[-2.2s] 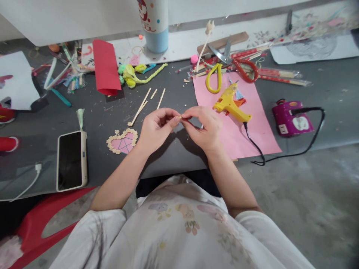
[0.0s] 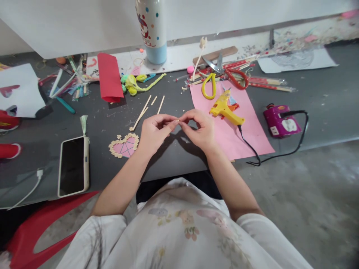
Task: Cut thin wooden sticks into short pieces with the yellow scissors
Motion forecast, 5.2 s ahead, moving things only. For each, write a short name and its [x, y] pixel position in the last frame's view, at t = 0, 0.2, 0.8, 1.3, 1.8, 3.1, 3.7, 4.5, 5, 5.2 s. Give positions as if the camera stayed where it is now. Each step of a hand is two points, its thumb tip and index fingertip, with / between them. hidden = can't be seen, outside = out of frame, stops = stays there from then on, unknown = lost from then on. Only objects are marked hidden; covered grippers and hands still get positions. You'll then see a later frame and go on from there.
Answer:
yellow hot glue gun: [224, 108] [224, 108] [224, 108] [222, 107] [224, 107] [251, 107] [256, 108] [273, 112] [290, 120] [293, 120]
tiny cluster of wooden stick pieces: [178, 120] [177, 120] [175, 117] [176, 118] [175, 118] [185, 124] hidden hidden hidden hidden
red and light blue craft ornament: [233, 103] [233, 103] [233, 103] hidden hidden [229, 111] [231, 108] [234, 104] [231, 103] [231, 103]
left hand: [181, 122]/[178, 120] [181, 121]/[177, 121] [176, 118]/[175, 119] [176, 119]/[175, 120] [175, 119]/[174, 119] [188, 124]/[184, 125] [255, 136]/[245, 135] [240, 87]/[235, 88] unknown
right hand: [181, 123]/[180, 122] [180, 123]/[179, 122] [197, 116]/[196, 109] [222, 117]/[231, 110] [225, 116]/[230, 112] [241, 119]/[243, 120] [242, 129]/[245, 117] [254, 126]/[264, 119] [268, 135]/[274, 126] [270, 136]/[275, 127]

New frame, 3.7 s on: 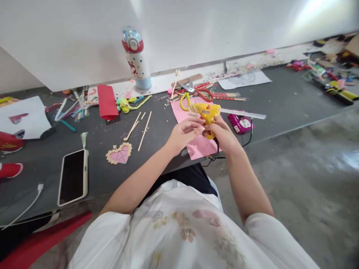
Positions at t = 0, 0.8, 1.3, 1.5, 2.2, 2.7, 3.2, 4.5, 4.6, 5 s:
yellow hot glue gun: [207, 113] [225, 115] [237, 119] [238, 118] [216, 118] [170, 119] [158, 127] [170, 124] [170, 124] [175, 125]
tiny cluster of wooden stick pieces: hidden hidden hidden hidden hidden hidden [138, 131] [154, 118] stops
left hand: [206, 129]/[203, 130] [200, 101]/[198, 102] unknown
right hand: [205, 128]/[206, 120] [217, 126]/[223, 121] [227, 132]/[230, 125] [228, 132]/[231, 126] [209, 130]/[212, 125] [172, 130]/[174, 130] [162, 134]/[166, 136] [173, 134]/[173, 135] [172, 134]/[173, 135] [177, 133]/[177, 137]

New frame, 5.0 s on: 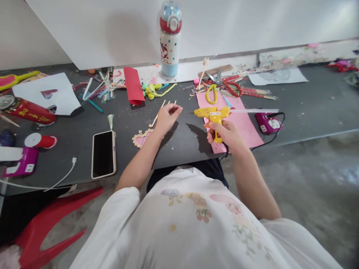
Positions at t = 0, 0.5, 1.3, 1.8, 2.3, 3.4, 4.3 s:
yellow hot glue gun: [214, 115] [214, 118] [225, 119] [223, 121] [221, 122] [225, 125] [223, 122]
tiny cluster of wooden stick pieces: [182, 108] [183, 110] [186, 110] [190, 113] [190, 114] [189, 114] [183, 115]
left hand: [181, 108]/[181, 110] [183, 110]/[182, 112] [186, 111]/[185, 113] [190, 114]/[188, 116] [190, 115]/[188, 116] [189, 114]/[187, 116] [181, 116]/[181, 116]
right hand: [208, 124]/[207, 128] [208, 126]/[206, 129] [216, 129]/[214, 134] [216, 131]/[212, 135] [213, 131]/[211, 137] [219, 133]/[214, 135] [207, 111]/[205, 112]

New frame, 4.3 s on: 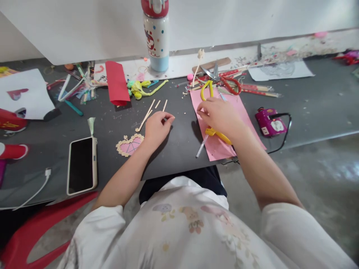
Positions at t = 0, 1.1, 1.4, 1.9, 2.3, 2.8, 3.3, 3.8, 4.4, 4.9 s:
tiny cut wooden stick piece: [185, 114] [184, 111] [183, 114] [178, 115] stops
right hand: [201, 112]/[199, 114] [184, 112]/[187, 109] [183, 115]/[186, 109] [180, 118]/[185, 113] [182, 118]/[188, 116] [179, 118]/[182, 114] [178, 117]/[185, 111] [179, 118]/[185, 115] [180, 119]/[189, 117] [180, 120]/[190, 116]

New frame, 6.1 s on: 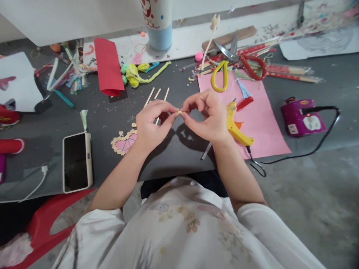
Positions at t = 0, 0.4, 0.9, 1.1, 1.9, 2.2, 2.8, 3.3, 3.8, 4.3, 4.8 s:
left hand: [182, 117]/[178, 112] [181, 113]/[177, 111] [182, 114]/[177, 113] [181, 114]/[177, 113] [182, 117]/[177, 113] [182, 117]/[178, 113] [181, 115]/[178, 114] [182, 112]/[178, 111] [182, 113]/[177, 113] [183, 112]/[177, 113] [181, 109]/[177, 115]
right hand: [181, 116]/[193, 111] [181, 115]/[192, 108] [181, 114]/[191, 107] [181, 114]/[192, 108] [181, 115]/[192, 109] [180, 116]/[191, 107] [181, 115]/[192, 105] [181, 114]/[183, 113] [181, 114]/[183, 113] [181, 113]/[182, 111] [182, 112]/[181, 110]

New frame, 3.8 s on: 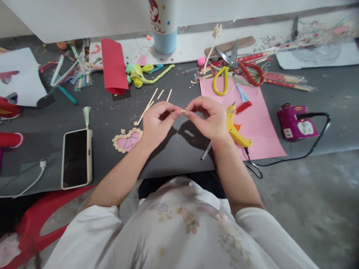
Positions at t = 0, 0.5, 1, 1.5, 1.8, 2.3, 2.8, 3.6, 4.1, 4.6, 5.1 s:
tiny cluster of wooden stick pieces: [183, 111] [183, 110] [182, 110] [182, 111] [182, 110] [183, 110] [183, 112] [184, 113] [182, 115] [176, 107] [165, 97]
left hand: [186, 112]/[181, 113] [187, 111]/[181, 113] [184, 109]/[180, 114] [185, 110]/[181, 114] [185, 110]/[181, 110] [185, 111]/[182, 109] [186, 112]/[182, 113] [188, 112]/[184, 116] [185, 114]/[181, 117] [178, 107]/[174, 110] [167, 96]/[164, 99]
right hand: [184, 113]/[186, 112] [184, 113]/[185, 111] [185, 112]/[184, 110] [185, 112]/[184, 112] [184, 113]/[184, 110] [185, 112]/[187, 111] [185, 115]/[186, 107] [187, 116]/[187, 107] [185, 118]/[185, 109] [190, 107]/[190, 100] [208, 108]/[207, 105]

